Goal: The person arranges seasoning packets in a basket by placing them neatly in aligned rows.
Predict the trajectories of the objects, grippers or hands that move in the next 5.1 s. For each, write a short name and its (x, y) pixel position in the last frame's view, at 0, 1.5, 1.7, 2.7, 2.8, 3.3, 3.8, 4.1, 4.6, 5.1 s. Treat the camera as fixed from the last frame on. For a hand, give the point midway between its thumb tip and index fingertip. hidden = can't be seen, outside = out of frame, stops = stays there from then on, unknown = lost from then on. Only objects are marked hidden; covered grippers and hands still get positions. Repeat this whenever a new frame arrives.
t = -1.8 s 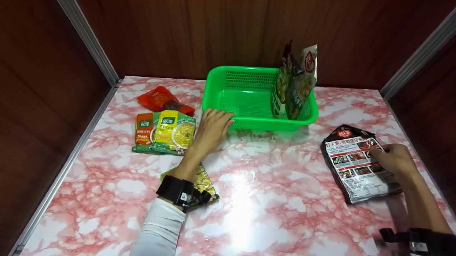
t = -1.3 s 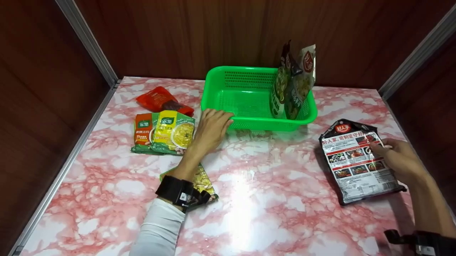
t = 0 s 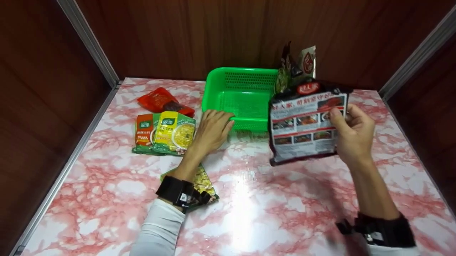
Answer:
black and red fish seasoning packet: (308, 124) (288, 111) (288, 111) (277, 102) (272, 98) (259, 85) (272, 106) (273, 109) (274, 107) (290, 97)
left hand: (238, 116) (281, 131) (281, 131) (268, 118) (264, 115) (244, 99) (247, 102) (253, 106) (253, 106) (260, 114)
right hand: (334, 109) (315, 100) (315, 100) (314, 94) (312, 96) (287, 100) (278, 107) (282, 108) (285, 109) (303, 98)

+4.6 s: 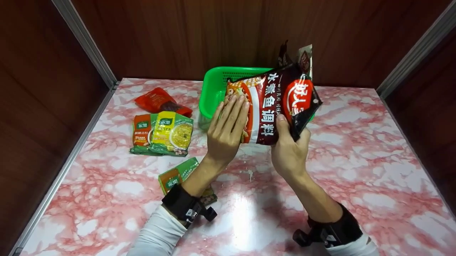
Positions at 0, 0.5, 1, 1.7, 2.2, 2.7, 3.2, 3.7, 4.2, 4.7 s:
black and red fish seasoning packet: (269, 107) (285, 96) (311, 87) (307, 86) (288, 73) (266, 71) (263, 79) (261, 84) stops
left hand: (249, 106) (256, 113) (237, 112) (233, 116) stops
right hand: (280, 108) (299, 98) (323, 88) (317, 95) (300, 78) (275, 59) (272, 66) (267, 81) (266, 90) (271, 96)

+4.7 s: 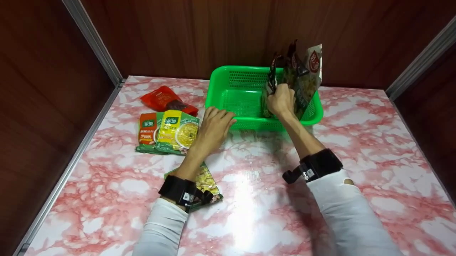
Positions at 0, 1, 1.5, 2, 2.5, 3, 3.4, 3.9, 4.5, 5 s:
right hand: (278, 96) (280, 95) (280, 98) (277, 100) (286, 102) (286, 102) (278, 102) (282, 102) (283, 111) (280, 119)

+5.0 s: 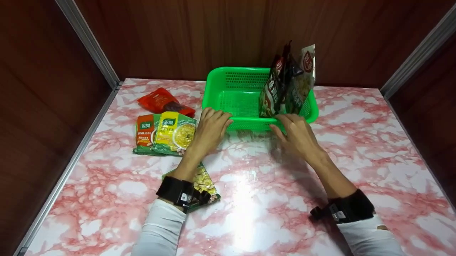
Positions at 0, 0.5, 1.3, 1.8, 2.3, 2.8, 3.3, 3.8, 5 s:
red dried chili pouch: (165, 102) (165, 102) (165, 102) (167, 101) (171, 100) (183, 96) (183, 78) (188, 66) (250, 94)
left hand: (236, 116) (237, 113) (180, 89) (167, 103) (179, 108) (185, 103) (184, 85) (188, 77) (243, 108)

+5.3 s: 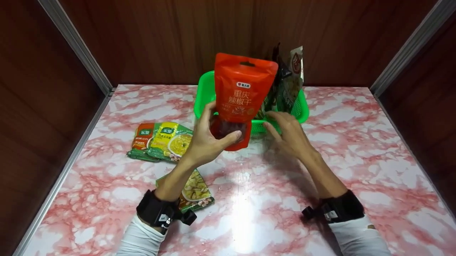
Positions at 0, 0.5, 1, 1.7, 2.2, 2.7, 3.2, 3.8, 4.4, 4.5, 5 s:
red dried chili pouch: (240, 100) (256, 109) (269, 122) (270, 123) (281, 113) (282, 111) (282, 108) (265, 84) (243, 73) (244, 74) (243, 70)
left hand: (237, 114) (248, 124) (257, 135) (258, 135) (241, 113) (226, 113) (225, 119) stops
right hand: (269, 116) (282, 104) (281, 111) (281, 114) (295, 104) (297, 102) (298, 99) (280, 76) (254, 64) (254, 64) (250, 67)

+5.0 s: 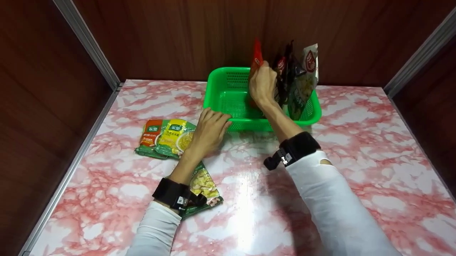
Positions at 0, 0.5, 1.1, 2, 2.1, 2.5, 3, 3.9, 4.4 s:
red dried chili pouch: (255, 68) (256, 64) (257, 65) (257, 74) stops
left hand: (235, 118) (235, 118) (235, 118) (235, 118) (235, 118) (235, 118) (235, 118) (225, 113) (173, 107)
right hand: (261, 65) (261, 67) (258, 65) (263, 76) (263, 80) (263, 100) (271, 117) stops

